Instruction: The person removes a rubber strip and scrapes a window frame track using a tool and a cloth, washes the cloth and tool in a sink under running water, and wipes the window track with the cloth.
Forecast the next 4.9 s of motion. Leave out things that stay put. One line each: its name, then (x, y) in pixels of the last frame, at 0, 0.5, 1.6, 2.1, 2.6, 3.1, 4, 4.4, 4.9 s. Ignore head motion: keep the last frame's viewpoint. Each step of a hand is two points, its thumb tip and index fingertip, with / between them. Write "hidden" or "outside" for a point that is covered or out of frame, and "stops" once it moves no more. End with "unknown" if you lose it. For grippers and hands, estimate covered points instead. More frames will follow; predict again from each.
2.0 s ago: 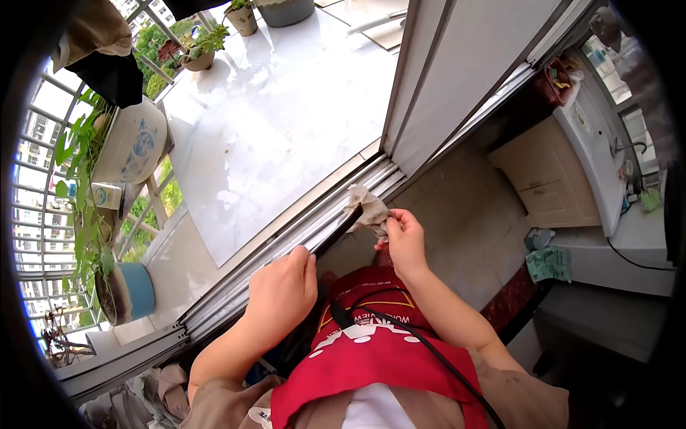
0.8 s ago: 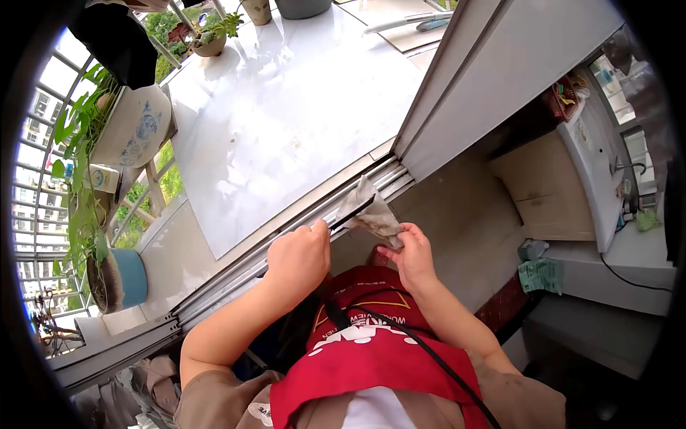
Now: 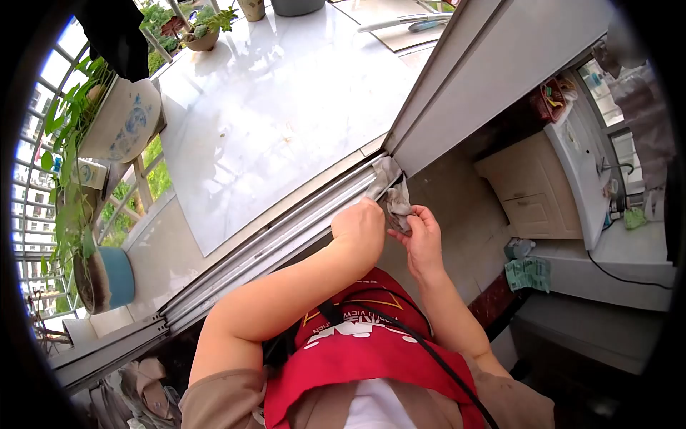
dirty grey cloth: (393, 191) (388, 186) (365, 274) (336, 250) (223, 231) (197, 259) (203, 256) stops
thin black crevice brush: (384, 191) (381, 192) (368, 235) (327, 212) (368, 222) (356, 220) (369, 212) (369, 233) (365, 213)
left hand: (366, 223)/(362, 218) (361, 224)/(358, 219) (360, 244)/(378, 250) (319, 238)/(331, 224) (209, 229)/(203, 204) (183, 251)/(186, 239) (190, 250)/(194, 241) stops
right hand: (408, 214)/(402, 208) (400, 210)/(396, 207) (369, 260)/(369, 245) (314, 281)/(325, 267) (361, 241)/(343, 251) (352, 233)/(333, 241) (351, 224)/(348, 242) (345, 252)/(336, 252) (343, 223)/(332, 224)

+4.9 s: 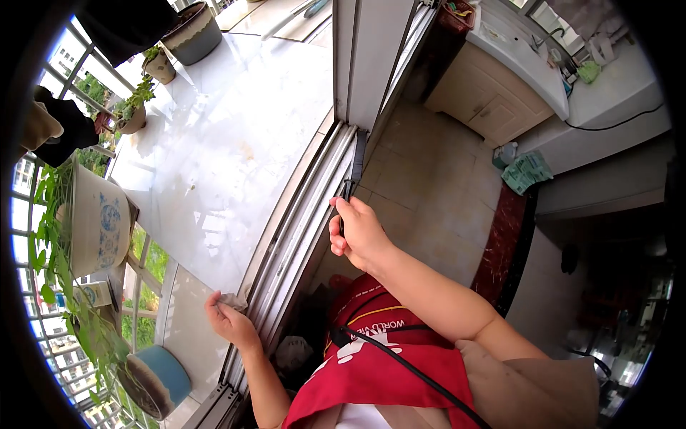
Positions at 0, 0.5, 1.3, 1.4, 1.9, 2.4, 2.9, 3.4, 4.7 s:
thin black crevice brush: (352, 179) (333, 176) (344, 176) (350, 174) (344, 191) (349, 199) (361, 200) (363, 183) (368, 167)
right hand: (337, 198)/(328, 206) (311, 194)/(306, 205) (328, 200)/(327, 208) (333, 209)/(333, 217) (336, 192)/(328, 205) (337, 211)/(330, 223) (351, 209)/(337, 224) (373, 187)/(367, 198) (385, 162)/(380, 156)

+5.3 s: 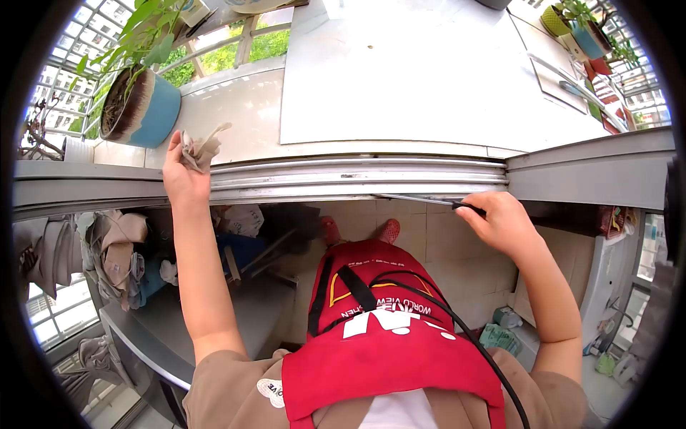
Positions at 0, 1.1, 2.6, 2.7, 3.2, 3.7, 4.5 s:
dirty grey cloth: (199, 150) (153, 195) (154, 255) (158, 259) (162, 251) (169, 252) (187, 208)
thin black crevice brush: (439, 202) (378, 194) (207, 168) (215, 167) (254, 161) (380, 155) (443, 175)
left hand: (176, 144)/(183, 131) (138, 186)/(139, 170) (133, 245)/(130, 230) (136, 248)/(132, 234) (141, 243)/(139, 228) (148, 244)/(146, 230) (167, 196)/(170, 181)
right hand: (476, 214)/(481, 214) (398, 209)/(423, 210) (235, 176)/(224, 165) (241, 176)/(231, 166) (278, 168)/(262, 156) (406, 156)/(393, 143) (469, 197)/(461, 179)

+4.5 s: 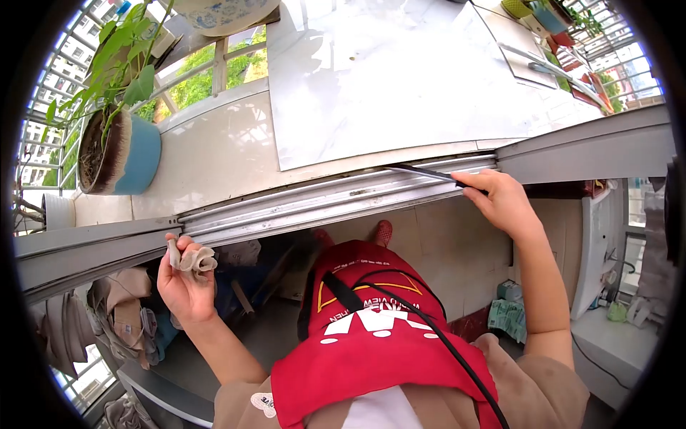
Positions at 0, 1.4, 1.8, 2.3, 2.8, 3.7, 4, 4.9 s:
dirty grey cloth: (193, 260) (266, 227) (351, 224) hidden hidden hidden hidden hidden
thin black crevice brush: (439, 176) (447, 159) (450, 156) (458, 150) (421, 165) (396, 142) (406, 145) (452, 161)
left hand: (168, 251)/(168, 235) (265, 176)/(274, 184) (391, 172)/(392, 160) (421, 156)/(412, 154) (389, 175)/(382, 171) (351, 157)/(348, 156) (359, 163)/(356, 157) (413, 184)/(412, 171)
right hand: (468, 192)/(457, 176) (438, 153)/(431, 155) (448, 150)/(439, 149) (453, 167)/(439, 174) (431, 171)/(436, 152) (488, 175)/(497, 158) (493, 180)/(498, 160) (464, 170)/(466, 157)

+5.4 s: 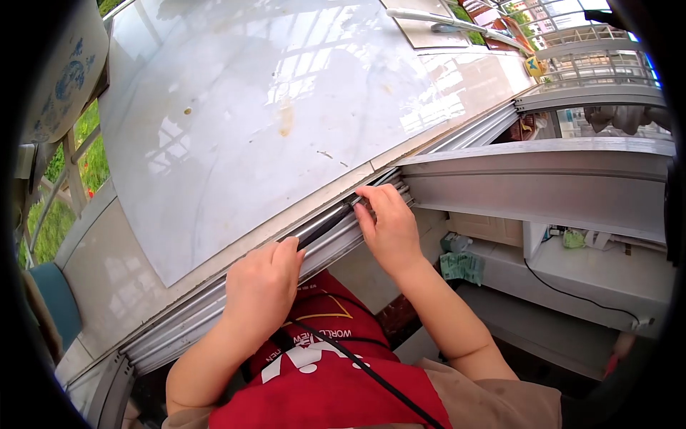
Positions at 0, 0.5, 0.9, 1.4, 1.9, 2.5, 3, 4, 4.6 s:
thin black crevice brush: (343, 211) (349, 207) (311, 239) (264, 226) (242, 232) (223, 247) (208, 249) (194, 279) (265, 251)
left hand: (297, 256)/(293, 246) (296, 251)/(292, 240) (252, 296)/(247, 280) (216, 295)/(212, 285) (200, 302)/(198, 294) (187, 309)/(183, 302) (183, 314)/(178, 306) (173, 332)/(167, 323) (209, 290)/(204, 280)
right hand: (356, 206)/(360, 192) (361, 205)/(365, 191) (341, 235)/(346, 210) (381, 184)/(387, 173) (379, 202)/(374, 188) (314, 240)/(306, 230) (288, 266)/(277, 246) (253, 268)/(259, 258) (317, 266)/(281, 241)

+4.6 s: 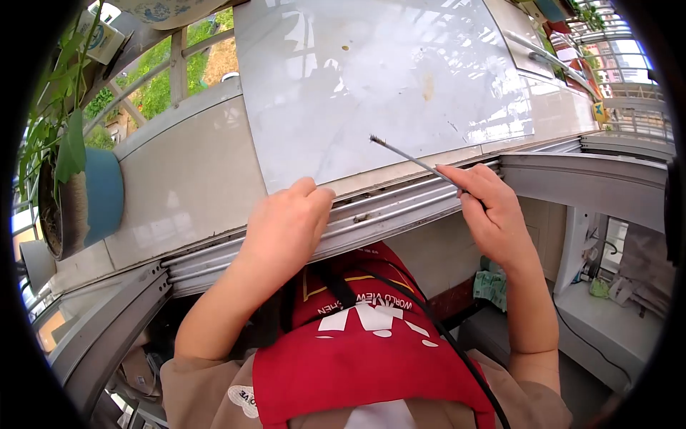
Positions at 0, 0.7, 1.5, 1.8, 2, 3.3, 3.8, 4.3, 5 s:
thin black crevice brush: (429, 168) (414, 184) (390, 189) (404, 179) (414, 179) (393, 185) (387, 192) (382, 189) (377, 197)
left hand: (334, 204)/(331, 193) (358, 216)/(353, 201) (350, 223)/(338, 201) (330, 228)/(321, 207) (330, 230)/(321, 208) (337, 224)/(330, 207) (339, 225)/(331, 205) (337, 227)/(326, 209) (321, 229)/(318, 212)
right hand: (470, 191)/(451, 161) (449, 190)/(437, 183) (430, 187)/(420, 183) (446, 179)/(439, 175) (448, 189)/(440, 176) (424, 190)/(412, 180) (440, 194)/(428, 189) (426, 188)/(411, 184) (429, 193)/(407, 186)

